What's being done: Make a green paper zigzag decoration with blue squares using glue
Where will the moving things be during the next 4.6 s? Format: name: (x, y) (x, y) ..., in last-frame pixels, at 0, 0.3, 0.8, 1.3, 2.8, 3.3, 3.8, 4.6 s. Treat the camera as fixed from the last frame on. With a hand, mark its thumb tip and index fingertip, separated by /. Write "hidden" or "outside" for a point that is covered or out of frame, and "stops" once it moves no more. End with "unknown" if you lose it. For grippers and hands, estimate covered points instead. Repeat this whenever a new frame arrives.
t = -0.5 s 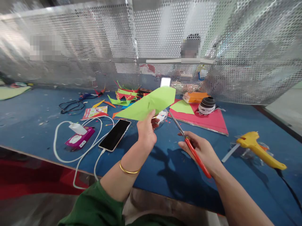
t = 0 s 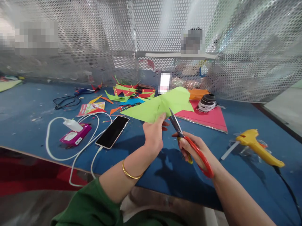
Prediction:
green paper cutout: (161, 105) (160, 108) (161, 108) (161, 108) (163, 107) (163, 107) (164, 106) (174, 99)
red and yellow scissors: (183, 137) (181, 137) (181, 137) (181, 136) (182, 137) (182, 137) (182, 137) (194, 131)
left hand: (165, 114)/(165, 115) (167, 115)/(166, 116) (167, 115)/(167, 116) (168, 116)/(168, 117) (170, 115)/(168, 115) (170, 114)/(168, 115) (170, 114)/(167, 114) (130, 94)/(131, 95)
right hand: (176, 139)/(173, 138) (176, 138)/(172, 138) (174, 139)/(172, 137) (174, 139)/(173, 138) (178, 138)/(173, 136) (176, 138)/(173, 138) (175, 139)/(173, 139) (188, 132)/(183, 131)

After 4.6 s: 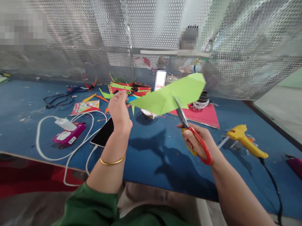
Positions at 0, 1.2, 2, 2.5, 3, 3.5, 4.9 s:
green paper cutout: (168, 97) (157, 122) (158, 124) (157, 125) (157, 126) (157, 127) (157, 124)
red and yellow scissors: (187, 128) (186, 144) (185, 145) stops
left hand: (125, 92)/(125, 94) (159, 122)/(156, 122) (158, 124)/(158, 125) (159, 124)/(159, 125) (159, 124)/(159, 124) (159, 124)/(159, 124) (158, 122)/(159, 121)
right hand: (181, 129)/(177, 128) (182, 152)/(178, 147) (182, 153)/(176, 148) (180, 152)/(175, 147) (180, 152)/(176, 148) (178, 153)/(176, 148) (177, 155)/(177, 147)

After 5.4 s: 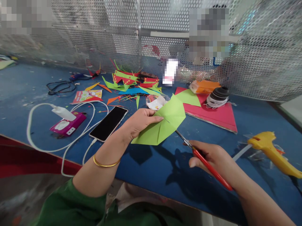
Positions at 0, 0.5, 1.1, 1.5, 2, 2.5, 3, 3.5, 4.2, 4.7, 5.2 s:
green paper cutout: (161, 123) (155, 122) (167, 135) (172, 151) (160, 152) (165, 148) (165, 149) (163, 149) (165, 147) (167, 146) (168, 145)
red and yellow scissors: (191, 147) (201, 139) (195, 129) (202, 134) stops
left hand: (166, 119)/(165, 118) (162, 113)/(161, 113) (180, 133)/(176, 129) (179, 154)/(175, 150) (156, 151)/(158, 141) (157, 155)/(161, 154) (160, 158)/(159, 153) (160, 153)/(159, 152) (160, 150)/(157, 152) (164, 154)/(166, 154) (165, 161)/(168, 155)
right hand: (185, 159)/(184, 150) (193, 142)/(197, 138) (193, 138)/(198, 124) (202, 148)/(191, 136) (176, 168)/(169, 159) (175, 165)/(170, 163) (173, 161)/(169, 161) (175, 156)/(174, 155) (175, 154)/(177, 150) (194, 157)/(194, 156) (178, 164)/(172, 155)

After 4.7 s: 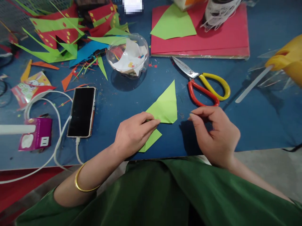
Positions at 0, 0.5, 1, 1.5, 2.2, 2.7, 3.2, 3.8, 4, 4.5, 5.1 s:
green paper cutout: (158, 114) (159, 113) (160, 113) (157, 116) (156, 117) (154, 118) (154, 122) (155, 118) (154, 119) (155, 118) (155, 114)
left hand: (157, 125)/(160, 122) (160, 131)/(163, 123) (161, 132)/(163, 123) (159, 133)/(160, 124) (154, 136)/(152, 121) (152, 135)/(154, 125) (152, 135)/(154, 124) (150, 135)/(154, 123) (151, 135)/(154, 124) (158, 141)/(155, 124) (155, 136)/(155, 120)
right hand: (191, 116)/(191, 114) (174, 128)/(166, 121) (179, 134)/(173, 126) (166, 148)/(163, 125) (166, 147)/(162, 125) (151, 151)/(153, 124) (156, 154)/(161, 123) (148, 162)/(153, 123) (157, 160)/(160, 123) (152, 158)/(155, 121) (150, 160)/(153, 120)

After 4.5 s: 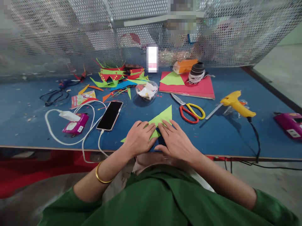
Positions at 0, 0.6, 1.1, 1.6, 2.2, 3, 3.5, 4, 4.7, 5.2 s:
green paper cutout: (158, 122) (158, 120) (157, 121) (157, 121) (154, 119) (159, 112) (157, 118) (158, 117) (161, 119) (159, 121)
left hand: (158, 137)/(157, 127) (156, 135)/(157, 125) (157, 134)/(157, 125) (158, 135)/(157, 125) (150, 125)/(153, 123) (149, 117)/(156, 114) (150, 119)/(154, 119) (149, 119)/(153, 120) (152, 124)/(156, 123) (154, 130)/(156, 130)
right hand: (152, 148)/(158, 125) (151, 148)/(156, 125) (154, 151)/(158, 126) (165, 143)/(167, 129) (166, 126)/(162, 119) (171, 116)/(166, 119) (164, 122)/(163, 125) (165, 121)/(164, 124) (167, 127)/(166, 128) (163, 141)/(166, 136)

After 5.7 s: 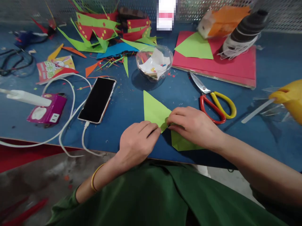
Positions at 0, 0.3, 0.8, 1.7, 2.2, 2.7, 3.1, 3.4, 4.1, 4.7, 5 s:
left hand: (158, 132)/(161, 132) (157, 129)/(158, 132) (155, 123)/(155, 126) (144, 122)/(146, 122) (149, 122)/(150, 124) (150, 122)/(149, 123) (149, 121)/(149, 124) (150, 121)/(152, 122) (164, 138)/(167, 124) (163, 144)/(162, 125) (161, 144)/(160, 125)
right hand: (169, 124)/(168, 126) (169, 123)/(167, 124) (168, 122)/(168, 124) (169, 119)/(169, 123) (168, 120)/(170, 123) (169, 120)/(171, 123) (169, 119)/(171, 123) (170, 118)/(171, 122) (178, 114)/(167, 109) (167, 143)/(164, 124) (172, 140)/(166, 123)

